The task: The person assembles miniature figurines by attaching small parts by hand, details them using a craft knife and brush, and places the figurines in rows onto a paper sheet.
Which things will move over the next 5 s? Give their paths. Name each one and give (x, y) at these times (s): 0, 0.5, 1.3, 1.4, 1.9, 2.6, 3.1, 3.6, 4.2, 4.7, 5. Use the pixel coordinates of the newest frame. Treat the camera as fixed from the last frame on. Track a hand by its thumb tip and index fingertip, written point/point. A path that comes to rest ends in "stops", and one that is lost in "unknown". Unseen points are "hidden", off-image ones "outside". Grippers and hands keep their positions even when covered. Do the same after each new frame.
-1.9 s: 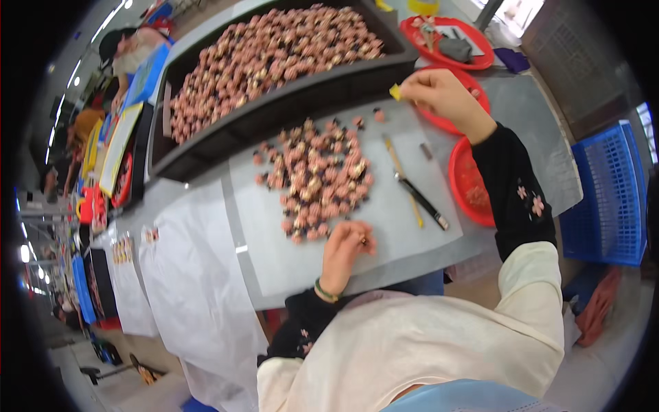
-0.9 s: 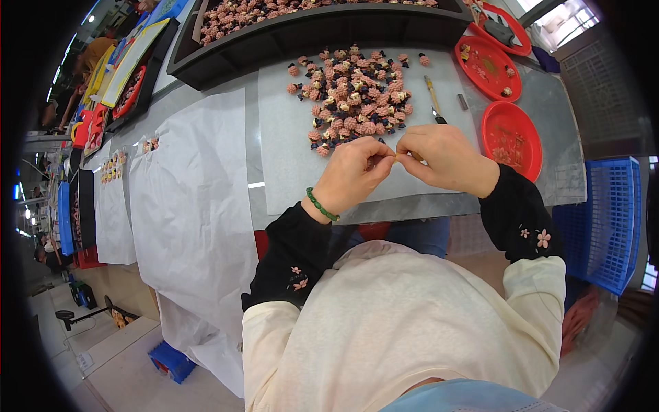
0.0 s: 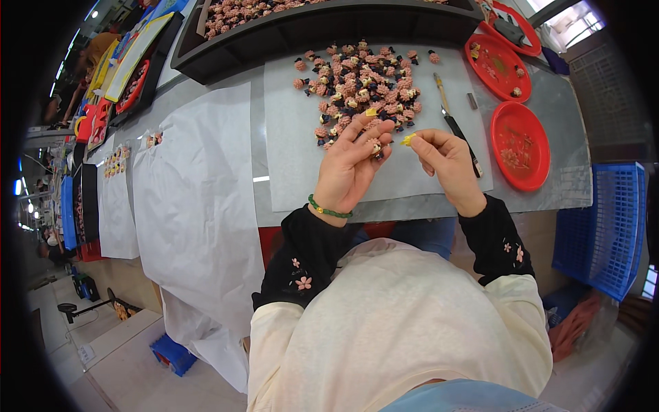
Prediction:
pink-haired miniature figurine: (376, 149) (379, 147) (382, 154) (383, 148) (381, 152) (384, 152) (386, 157) (402, 161) (367, 107) (353, 116) (352, 114)
small yellow tape piece: (408, 140) (398, 148) (404, 151) (403, 151) (403, 153) (398, 152) (394, 163) (409, 168) (376, 111) (361, 118) (358, 118)
small yellow tape piece: (371, 112) (368, 118) (367, 128) (366, 122) (368, 130) (371, 133) (372, 130) (387, 120) (473, 7) hidden hidden
left hand: (371, 137)/(375, 118) (370, 145)/(366, 123) (369, 146)/(367, 126) (374, 146)/(369, 124) (373, 156)/(367, 128) (384, 163)/(371, 131) (383, 165)/(373, 130) (396, 166)/(388, 119) (363, 114)/(329, 68) (350, 114)/(316, 81) (348, 112)/(314, 83)
right hand: (415, 140)/(409, 140) (403, 153)/(400, 150) (408, 156)/(406, 152) (407, 158)/(405, 154) (408, 160)/(409, 157) (399, 158)/(406, 154) (401, 161)/(409, 122) (400, 119)/(404, 91) (481, 8)/(487, 4) outside outside

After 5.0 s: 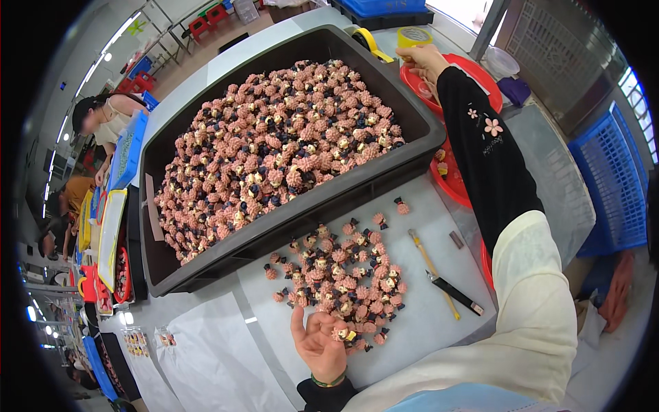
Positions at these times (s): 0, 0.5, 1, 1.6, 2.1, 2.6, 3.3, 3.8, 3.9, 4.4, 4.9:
pink-haired miniature figurine: (343, 334) (341, 329) (344, 326) (324, 378) (221, 407) (148, 366) hidden hidden hidden hidden hidden
small yellow tape piece: (350, 336) (347, 331) (351, 325) (337, 380) (223, 407) hidden hidden hidden hidden hidden hidden
left hand: (339, 341)/(294, 305) (334, 334)/(300, 306) (340, 334)/(310, 308) (319, 387)/(318, 366) (210, 411)/(210, 397) (145, 363)/(142, 360) (148, 345)/(146, 345) (155, 345)/(146, 340) (155, 342)/(146, 337) (148, 344)/(134, 333) (200, 359)/(186, 342)
right hand: (394, 51)/(402, 54) (411, 33)/(422, 42) (372, 320)/(362, 300) (373, 367)/(366, 356) (380, 383)/(370, 383) (377, 385)/(360, 378) (379, 388)/(367, 376) (378, 390)/(368, 377) (378, 390)/(368, 377) (376, 391)/(360, 383) outside/(469, 384)

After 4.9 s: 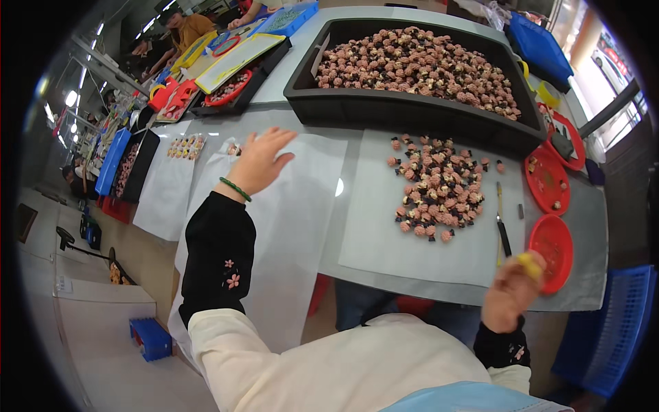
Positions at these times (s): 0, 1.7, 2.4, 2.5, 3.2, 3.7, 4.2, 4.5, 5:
pink-haired miniature figurine: (500, 167) (505, 168) (452, 249) (446, 248) (445, 248) (444, 249) (444, 250) (438, 246) (444, 250)
left hand: (288, 156)/(294, 134) (397, 185)/(394, 169) (442, 241)/(451, 237) (439, 243)/(447, 237) (438, 246)/(443, 237) (436, 245)/(440, 239) (436, 245)/(437, 244) (432, 243)/(432, 239) (439, 250)/(443, 238)
right hand: (501, 325)/(521, 279) (511, 168)/(515, 159) (454, 255)/(458, 239) (457, 255)/(464, 239) (444, 264)/(463, 241) (446, 262)/(461, 243) (448, 261)/(460, 243) (466, 244)/(470, 234) (499, 252)/(505, 243)

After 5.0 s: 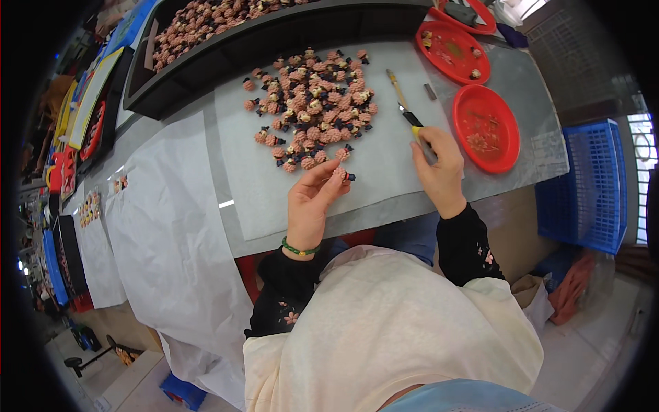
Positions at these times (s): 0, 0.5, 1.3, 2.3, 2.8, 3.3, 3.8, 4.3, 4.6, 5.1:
pink-haired miniature figurine: (343, 175) (349, 176) (347, 174) (351, 171) (349, 173) (350, 173) (350, 175) (355, 178) (357, 177) (352, 175)
black craft knife: (414, 123) (438, 124) (437, 132) stops
small red and grey sanding piece: (429, 92) (429, 92) (429, 90) (364, 172) (359, 173) (361, 175) (360, 179) (362, 179) (364, 177) (366, 192)
left hand: (336, 178)/(337, 161) (342, 178)/(344, 164) (340, 177)/(341, 162) (347, 175)/(345, 162) (349, 177)/(345, 165) (351, 178)/(346, 168) (352, 180)/(347, 168) (357, 184)/(352, 172) (358, 186)/(354, 173) (349, 179)/(345, 168)
right hand: (415, 148)/(418, 135) (443, 137)/(445, 125) (431, 93)/(432, 80) (369, 174)/(367, 155) (368, 175)/(365, 163) (369, 174)/(366, 165) (367, 176)/(365, 169) (368, 176)/(367, 172) (368, 172)/(367, 168) (372, 191)/(372, 186)

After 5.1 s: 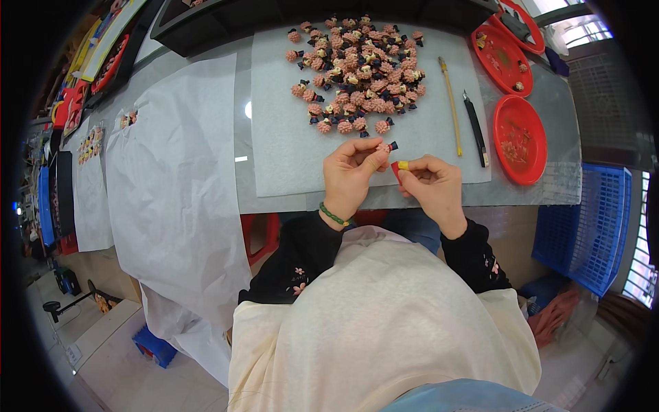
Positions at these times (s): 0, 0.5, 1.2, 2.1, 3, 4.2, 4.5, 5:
pink-haired miniature figurine: (386, 149) (388, 149) (389, 152) (391, 156) (393, 152) hidden hidden (365, 158)
pink-haired miniature figurine: (383, 127) (383, 127) (383, 127) (383, 127) (383, 127) (375, 141) (385, 153) (387, 153)
small red and grey sanding piece: (396, 171) (401, 152) (396, 166) (397, 154) hidden (435, 123) stops
left hand: (382, 153)/(380, 141) (384, 153)/(382, 142) (387, 158)/(384, 143) (389, 163)/(389, 149) (385, 163)/(385, 143) (353, 141)/(360, 133) (376, 147)/(380, 145) (381, 163)/(380, 142)
right hand: (403, 171)/(403, 166) (407, 155)/(408, 149) (400, 161)/(399, 157) (405, 157)/(405, 153) (436, 129)/(441, 120) (384, 148)/(382, 130) (386, 169)/(390, 138) (397, 164)/(409, 129)

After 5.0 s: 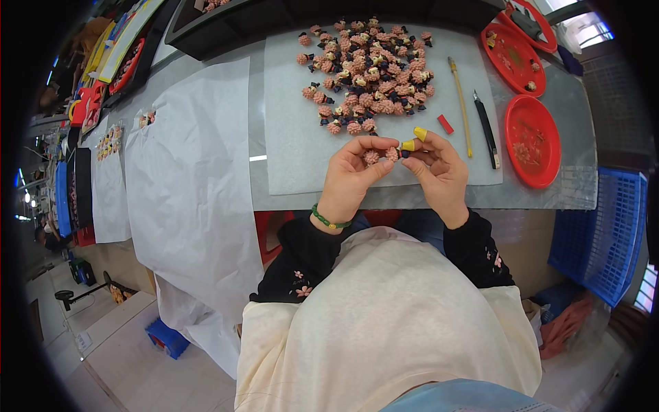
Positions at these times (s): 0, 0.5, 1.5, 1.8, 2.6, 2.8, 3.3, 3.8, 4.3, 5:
pink-haired miniature figurine: (372, 158) (377, 148) (163, 105) (163, 107) (163, 113) stops
pink-haired miniature figurine: (320, 98) (320, 98) (320, 98) (320, 98) (316, 98) (330, 109) (384, 147) (331, 143) (344, 146) (362, 151)
pink-haired miniature figurine: (369, 126) (369, 126) (369, 126) (369, 126) (369, 126) (369, 126) (369, 126) (369, 126) (373, 145) (381, 150)
left hand: (388, 163)/(389, 143) (376, 155)/(377, 133) (172, 104)/(167, 102) (176, 106)/(167, 105) (305, 94)/(301, 87) (327, 107)/(331, 96) (374, 153)/(377, 128) (323, 131)/(336, 123) (366, 140)/(370, 136) (368, 154)/(373, 133)
right hand: (405, 164)/(417, 130) (395, 163)/(392, 140) (373, 174)/(374, 168) (369, 173)/(371, 167) (383, 177)/(383, 168) (397, 162)/(399, 147) (386, 160)/(408, 124) (381, 138)/(389, 120) (382, 153)/(386, 136) (392, 161)/(401, 135)

